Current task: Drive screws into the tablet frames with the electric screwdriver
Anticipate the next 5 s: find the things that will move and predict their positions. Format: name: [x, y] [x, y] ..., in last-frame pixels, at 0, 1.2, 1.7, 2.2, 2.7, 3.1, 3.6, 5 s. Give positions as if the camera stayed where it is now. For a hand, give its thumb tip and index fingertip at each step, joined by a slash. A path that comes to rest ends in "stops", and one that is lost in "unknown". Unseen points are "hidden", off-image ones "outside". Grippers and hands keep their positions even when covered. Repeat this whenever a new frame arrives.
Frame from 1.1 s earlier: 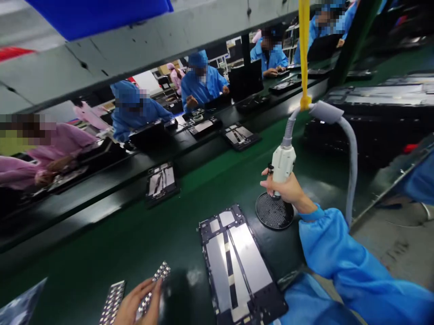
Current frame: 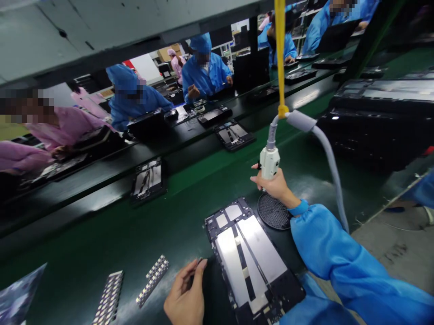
white electric screwdriver: [269, 164] [208, 221] [208, 226] [242, 196] [270, 167] [265, 172] [266, 176] [206, 221]
left hand: [203, 260]/[197, 259] [217, 248]/[214, 245] [217, 245]/[213, 245] [220, 246]/[212, 244] [221, 244]/[211, 245] [221, 245]/[211, 245] [219, 243]/[211, 246] [213, 247]/[214, 250]
right hand: [253, 177]/[255, 170] [186, 255]/[186, 236] [185, 259]/[190, 248] [211, 226]/[213, 211] [249, 184]/[253, 177] [247, 189]/[249, 181] [246, 188]/[248, 179] [184, 251]/[189, 237]

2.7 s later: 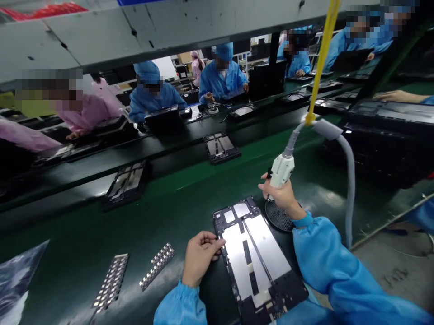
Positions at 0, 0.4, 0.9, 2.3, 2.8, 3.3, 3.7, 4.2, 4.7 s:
white electric screwdriver: [281, 171] [275, 174] [276, 178] [217, 213] [216, 213] [260, 197] [236, 222] [231, 217] [227, 212]
black tablet frame with silver panels: [256, 259] [256, 259] [256, 259] [256, 259] [240, 235] [232, 223] [214, 161] [194, 165] [194, 165]
black tablet frame with silver panels: [222, 147] [222, 147] [222, 147] [222, 147] [222, 147] [222, 147] [222, 147] [184, 153] [172, 154]
left hand: [226, 239]/[215, 239] [226, 239]/[215, 239] [225, 237]/[215, 240] [217, 241]/[218, 245] unknown
right hand: [259, 185]/[263, 178] [256, 188]/[259, 182] [256, 188]/[258, 180] [194, 239]/[199, 227] [193, 237]/[196, 222] [239, 229]/[230, 206] [228, 247]/[226, 234] unknown

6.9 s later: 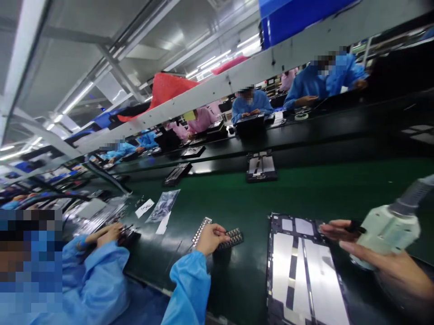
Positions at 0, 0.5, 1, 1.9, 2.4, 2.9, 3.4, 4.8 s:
white electric screwdriver: [387, 232] [354, 223] outside outside outside outside outside [288, 215]
right hand: [343, 240]/[335, 223] [329, 234]/[327, 224] [401, 229]/[400, 211] [416, 241]/[420, 229] [409, 239]/[415, 232] [407, 241]/[413, 230] [368, 242]/[375, 225] [263, 226]/[268, 219]

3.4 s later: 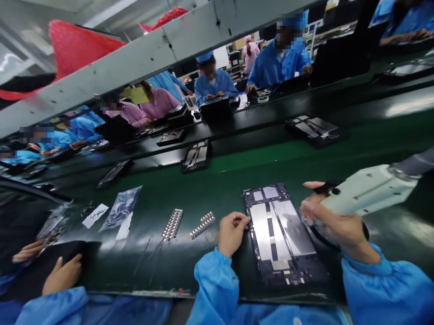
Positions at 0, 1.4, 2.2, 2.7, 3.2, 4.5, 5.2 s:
white electric screwdriver: [366, 192] [248, 192] [380, 188] [344, 185] [338, 186] [270, 175] [260, 175]
left hand: [249, 218]/[248, 220] [247, 212]/[249, 211] [254, 213]/[241, 210] [254, 213]/[240, 211] [254, 213]/[241, 211] [251, 209]/[244, 209] [253, 212]/[254, 209]
right hand: [304, 200]/[308, 186] [227, 207]/[232, 199] [326, 196]/[335, 189] [310, 193]/[314, 182] [308, 192]/[311, 187] [247, 189]/[251, 180] [237, 188]/[241, 180]

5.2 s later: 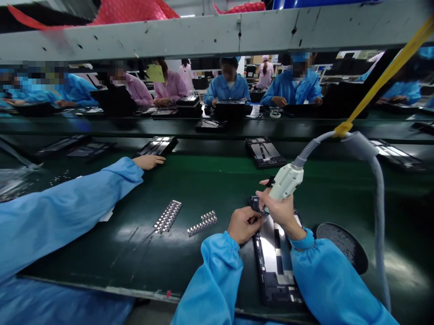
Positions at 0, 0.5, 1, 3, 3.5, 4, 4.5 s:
white electric screwdriver: [285, 183] [272, 184] [267, 190] hidden [318, 198] [389, 189] [384, 186]
black tablet frame with silver panels: [264, 151] [264, 151] [264, 151] [236, 147] [248, 176] [271, 228] [259, 214]
round black screw tray: [341, 248] [341, 248] [341, 248] [341, 248] [341, 248] [341, 248] [338, 235]
left hand: [262, 219]/[261, 217] [251, 210]/[251, 208] [249, 211]/[249, 212] [228, 160]/[233, 157] unknown
right hand: [257, 191]/[261, 184] [248, 196]/[252, 188] [245, 201]/[249, 195] unknown

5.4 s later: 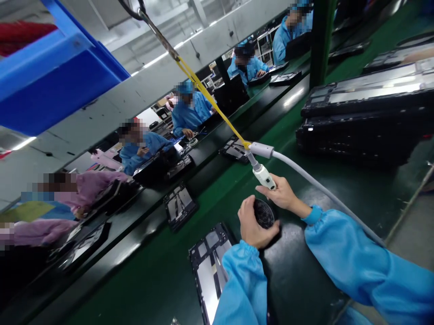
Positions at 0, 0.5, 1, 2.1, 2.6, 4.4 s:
white electric screwdriver: [264, 178] [262, 179] [257, 185] [262, 182] [262, 190] hidden
black tablet frame with silver panels: [216, 275] [216, 275] [216, 275] [233, 286] [245, 309] [257, 284]
round black screw tray: [262, 215] [255, 205] [253, 206] [275, 243] stops
left hand: [274, 220]/[255, 196] [267, 210]/[245, 192] [263, 205]/[244, 196] [209, 280]/[197, 270] [208, 310]/[200, 293] outside
right hand: [256, 187]/[263, 187] [253, 190]/[263, 190] [248, 196]/[258, 194] [252, 195]/[258, 191] [242, 214]/[243, 195] unknown

